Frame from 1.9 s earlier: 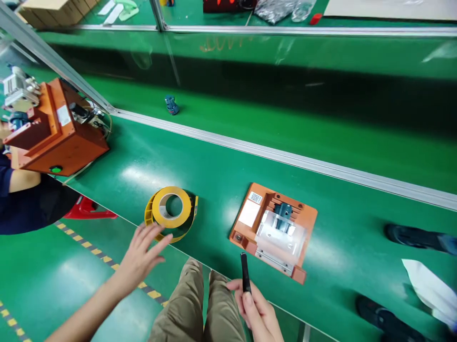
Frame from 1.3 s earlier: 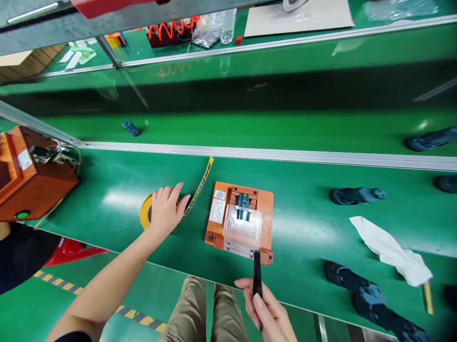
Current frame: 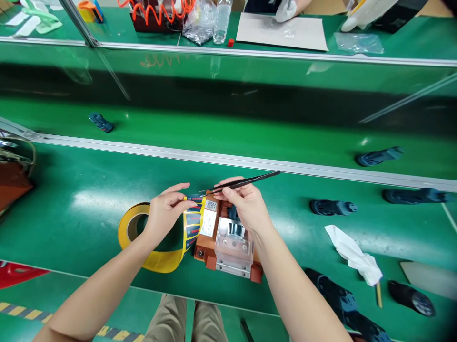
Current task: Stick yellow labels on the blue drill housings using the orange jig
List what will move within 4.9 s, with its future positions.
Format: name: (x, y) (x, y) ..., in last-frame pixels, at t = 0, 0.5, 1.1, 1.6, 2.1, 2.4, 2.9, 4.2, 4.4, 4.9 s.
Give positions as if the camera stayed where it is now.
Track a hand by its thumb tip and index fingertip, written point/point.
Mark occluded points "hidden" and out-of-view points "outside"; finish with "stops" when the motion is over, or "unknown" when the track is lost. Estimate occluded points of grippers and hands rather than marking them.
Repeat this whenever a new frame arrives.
black tweezers: (241, 182) (248, 184) (285, 207) (280, 210) (282, 212) (283, 211) (330, 226) (283, 232) stops
clear hinged jig lid: (234, 242) (234, 242) (234, 242) (234, 242) (234, 242) (234, 242) (240, 244) (227, 287) stops
small dark logo label: (193, 199) (200, 202) (236, 229) (235, 229) stops
left hand: (193, 201)/(187, 210) (192, 193)/(197, 198) (229, 260)/(233, 246) (230, 273)/(237, 253) (230, 272)/(237, 253) (229, 268)/(238, 244) (240, 263)/(241, 223) (218, 302)/(228, 292) (217, 303)/(227, 292) (222, 307)/(229, 291)
right hand: (223, 189)/(222, 184) (226, 192)/(226, 190) (264, 217)/(261, 216) (260, 219)/(258, 216) (261, 221)/(259, 219) (260, 221)/(258, 219) (294, 225)/(291, 220) (248, 247)/(236, 234) (246, 238)/(234, 228) (231, 239)/(244, 226)

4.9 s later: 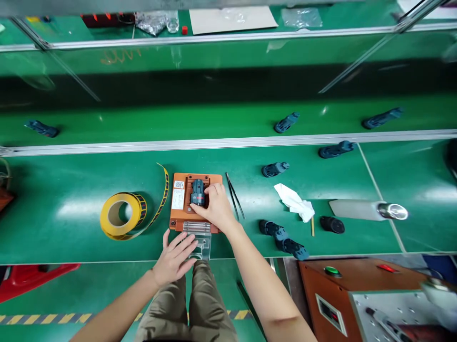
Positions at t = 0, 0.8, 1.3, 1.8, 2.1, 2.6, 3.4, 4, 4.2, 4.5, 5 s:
blue drill housing: (198, 193) outside hidden hidden hidden hidden hidden hidden hidden hidden outside
small dark logo label: (197, 199) (244, 324) outside outside hidden hidden hidden hidden hidden outside hidden
left hand: (193, 259)/(197, 246) (244, 323)/(234, 266) unknown
right hand: (193, 207)/(203, 196) outside/(253, 330) unknown

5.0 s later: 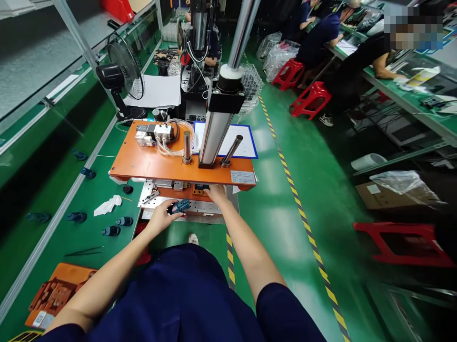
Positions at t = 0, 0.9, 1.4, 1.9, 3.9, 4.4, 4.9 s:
blue drill housing: (179, 206) (201, 192) (205, 189) hidden hidden hidden hidden
blue drill housing: (202, 188) (237, 204) (198, 225) (151, 253) outside stops
blue drill housing: (39, 218) (39, 218) (39, 218) (39, 218) outside outside (60, 340)
left hand: (181, 212)/(179, 202) (200, 190)/(196, 184) (139, 194)/(138, 194) (137, 256)/(137, 241) outside outside/(13, 341) outside/(53, 323)
right hand: (203, 186)/(203, 181) (237, 209)/(236, 209) unknown

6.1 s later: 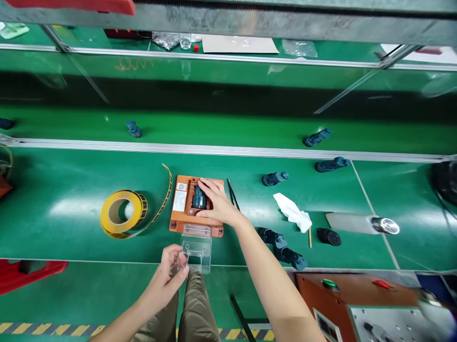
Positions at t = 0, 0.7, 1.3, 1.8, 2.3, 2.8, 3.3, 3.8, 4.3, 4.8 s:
black tweezers: (233, 194) (234, 201) (245, 196) (254, 202) (234, 199) (199, 174) (199, 172) (223, 176) (232, 183) (232, 184)
clear hinged jig lid: (196, 253) (199, 211) stops
small dark logo label: hidden hidden hidden hidden (155, 180) (163, 192) (167, 193) (194, 191) (201, 201) (201, 200)
left hand: (184, 266)/(184, 251) (191, 210)/(189, 201) (134, 225)/(134, 211) (172, 155)/(167, 153) (156, 180)/(154, 172) (160, 193)/(156, 202) (167, 194)/(165, 201) (166, 180)/(161, 173) (178, 218)/(176, 201) (181, 214)/(184, 202)
right hand: (196, 213)/(197, 182) (235, 211)/(239, 207) (244, 212)/(247, 210) (248, 211)/(245, 205) (221, 202)/(222, 198) (178, 181)/(183, 176) (182, 181)/(186, 177) (204, 183)/(208, 181) (215, 191)/(216, 190) (214, 192)/(216, 191)

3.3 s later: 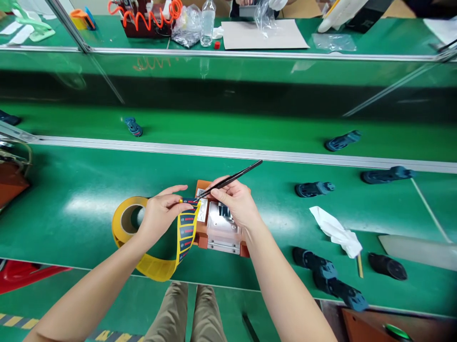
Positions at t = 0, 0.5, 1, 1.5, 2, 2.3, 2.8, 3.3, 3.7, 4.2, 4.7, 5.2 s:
black tweezers: (230, 180) (261, 185) (271, 194) (270, 195) (267, 195) (266, 195) (269, 195) (288, 210) (263, 208) (268, 213) stops
clear hinged jig lid: (224, 226) (224, 226) (224, 226) (224, 226) (224, 226) (224, 226) (224, 226) (228, 224) (222, 272) (221, 267) (220, 266) (225, 283)
blue drill housing: (224, 205) (224, 205) (224, 205) (224, 205) (224, 205) (224, 205) (224, 205) (224, 205) (224, 205) (224, 205) (223, 206) (244, 246)
small dark logo label: (189, 201) (221, 201) (228, 213) (227, 212) (227, 212) (227, 212) (227, 212) (226, 212) (226, 212) (226, 212) (225, 212) (257, 268)
left hand: (190, 203)/(187, 211) (186, 185)/(180, 176) (200, 231)/(198, 210) (205, 227)/(209, 213) (225, 256)/(230, 241) (226, 254)/(230, 235) (221, 245)/(231, 223) (227, 230)/(226, 199) (213, 289)/(225, 291) (212, 281)/(222, 268) (212, 281)/(223, 267) (219, 279)/(222, 262)
right hand: (212, 190)/(213, 185) (238, 193)/(239, 191) (249, 203)/(248, 201) (247, 204)/(247, 202) (245, 204)/(246, 201) (245, 204)/(245, 202) (244, 205)/(245, 203) (273, 216)/(272, 210) (262, 221)/(265, 206) (236, 221)/(225, 215) (232, 211)/(229, 201) (246, 287)/(261, 253)

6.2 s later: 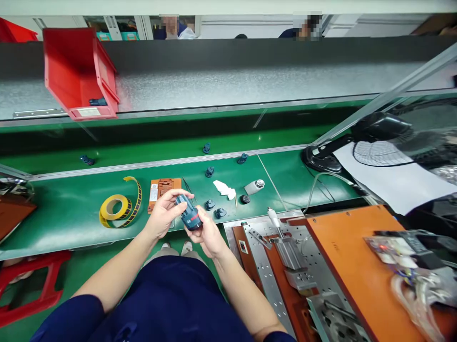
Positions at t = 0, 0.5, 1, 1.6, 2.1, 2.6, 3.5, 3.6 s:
blue drill housing: (188, 213) (188, 208) (204, 192) (209, 196) (223, 215) (268, 274) (281, 335) (282, 337)
small dark logo label: (191, 219) (198, 210) (205, 201) (205, 205) (220, 225) hidden hidden hidden
left hand: (187, 204)/(188, 194) (195, 196)/(191, 200) (197, 191)/(203, 177) (209, 187)/(217, 184) (217, 205)/(228, 196) (266, 276)/(262, 263) (270, 330)/(275, 317) (266, 330)/(275, 317)
right hand: (197, 206)/(192, 218) (197, 211)/(189, 210) (196, 209)/(209, 191) (202, 212)/(216, 198) (206, 224)/(229, 218) (246, 273)/(265, 267) (285, 333)/(278, 320) (285, 335)/(279, 322)

